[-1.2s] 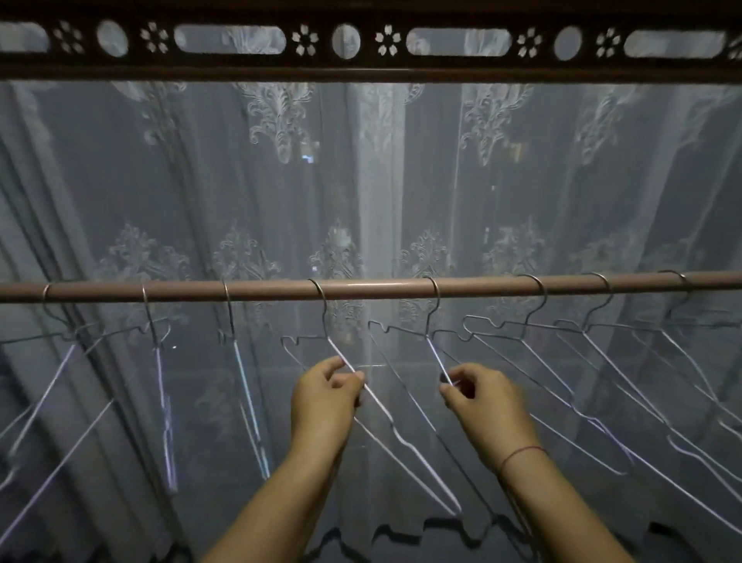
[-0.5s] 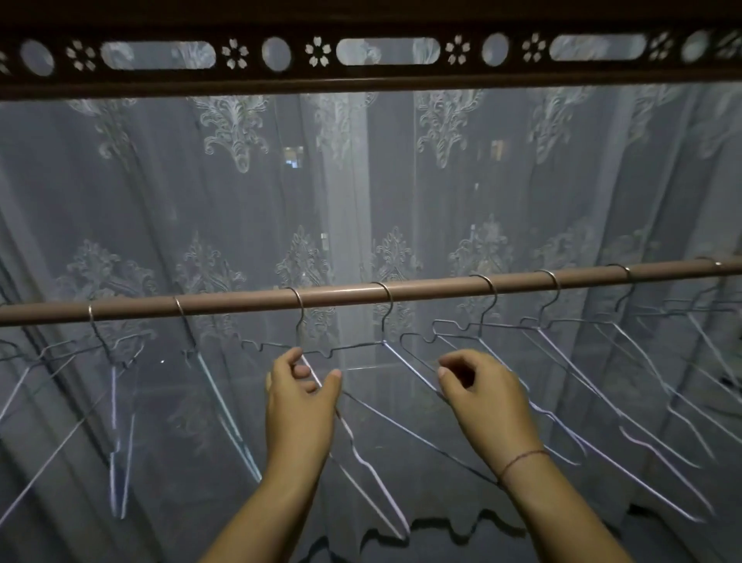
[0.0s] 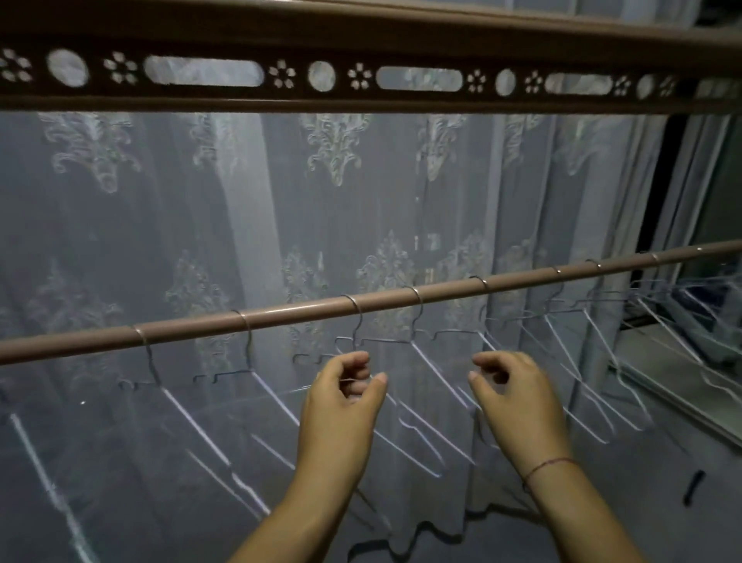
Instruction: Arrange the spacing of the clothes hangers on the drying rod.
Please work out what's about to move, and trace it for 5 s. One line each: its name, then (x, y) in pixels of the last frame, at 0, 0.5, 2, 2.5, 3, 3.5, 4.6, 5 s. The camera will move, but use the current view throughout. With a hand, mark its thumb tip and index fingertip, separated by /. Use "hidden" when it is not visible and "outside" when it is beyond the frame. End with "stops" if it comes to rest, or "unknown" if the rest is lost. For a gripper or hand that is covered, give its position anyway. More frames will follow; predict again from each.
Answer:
pale blue wire hanger: (388, 400) (373, 405) (373, 405) (373, 405) (373, 405) hidden hidden hidden
pink-purple wire hanger: (435, 395) (482, 404) (553, 376) (553, 376) (553, 376) hidden hidden hidden
pale mint wire hanger: (493, 371) (495, 377) (508, 369) (508, 369) (508, 369) (508, 369) hidden hidden
light lavender wire hanger: (568, 366) (568, 366) (571, 358) (578, 368) (588, 353) (601, 351) stops
bluish white wire hanger: (603, 360) (603, 360) (583, 352) (602, 361) (607, 353) stops
teal wire hanger: (678, 342) (678, 342) (678, 342) (678, 342) (669, 326) (647, 329) (681, 319) (686, 327)
cream white wire hanger: hidden (711, 331) (711, 331) (711, 331) (711, 331) (719, 330) outside outside
left hand: (381, 372)/(373, 353) (464, 375)/(443, 361) (582, 326)/(547, 310) (582, 343)/(584, 334) (636, 315)/(614, 295) (697, 312)/(656, 300) (731, 304)/(708, 281) outside/(712, 276)
right hand: (472, 368)/(473, 353) (509, 369)/(507, 372) (591, 330)/(590, 318) (624, 331)/(616, 336) (678, 310)/(672, 310) (696, 314)/(701, 315) outside outside

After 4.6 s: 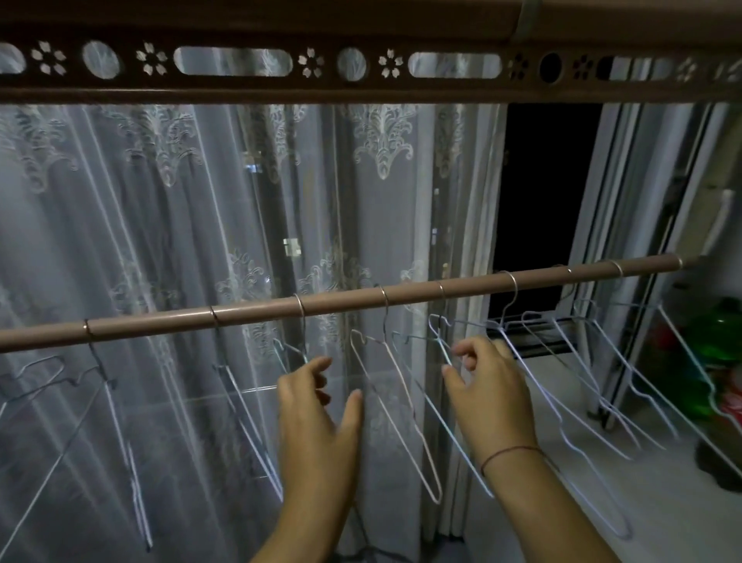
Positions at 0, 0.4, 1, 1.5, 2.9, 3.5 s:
cream white wire hanger: (400, 412) (408, 422) (438, 415) (491, 384) stops
light blue wire hanger: (446, 395) (467, 395) (480, 413) (514, 378) (627, 348) (627, 348)
lilac wire hanger: (551, 424) (551, 424) (558, 415) (570, 392) (543, 379) (547, 383)
periwinkle wire hanger: (574, 389) (574, 389) (574, 389) (574, 389) (578, 384) (590, 382)
pale violet wire hanger: (614, 377) (614, 377) (614, 377) (636, 364) (687, 336) (687, 336)
left hand: (361, 388)/(335, 352) (416, 370)/(388, 337) (445, 382)/(401, 346) (548, 367)/(552, 339) (547, 376)/(563, 364) (568, 365)/(547, 354)
right hand: (445, 359)/(450, 348) (473, 372)/(471, 387) (541, 361)/(546, 358) (633, 330)/(638, 323) (578, 352)/(580, 370) (592, 349)/(590, 363)

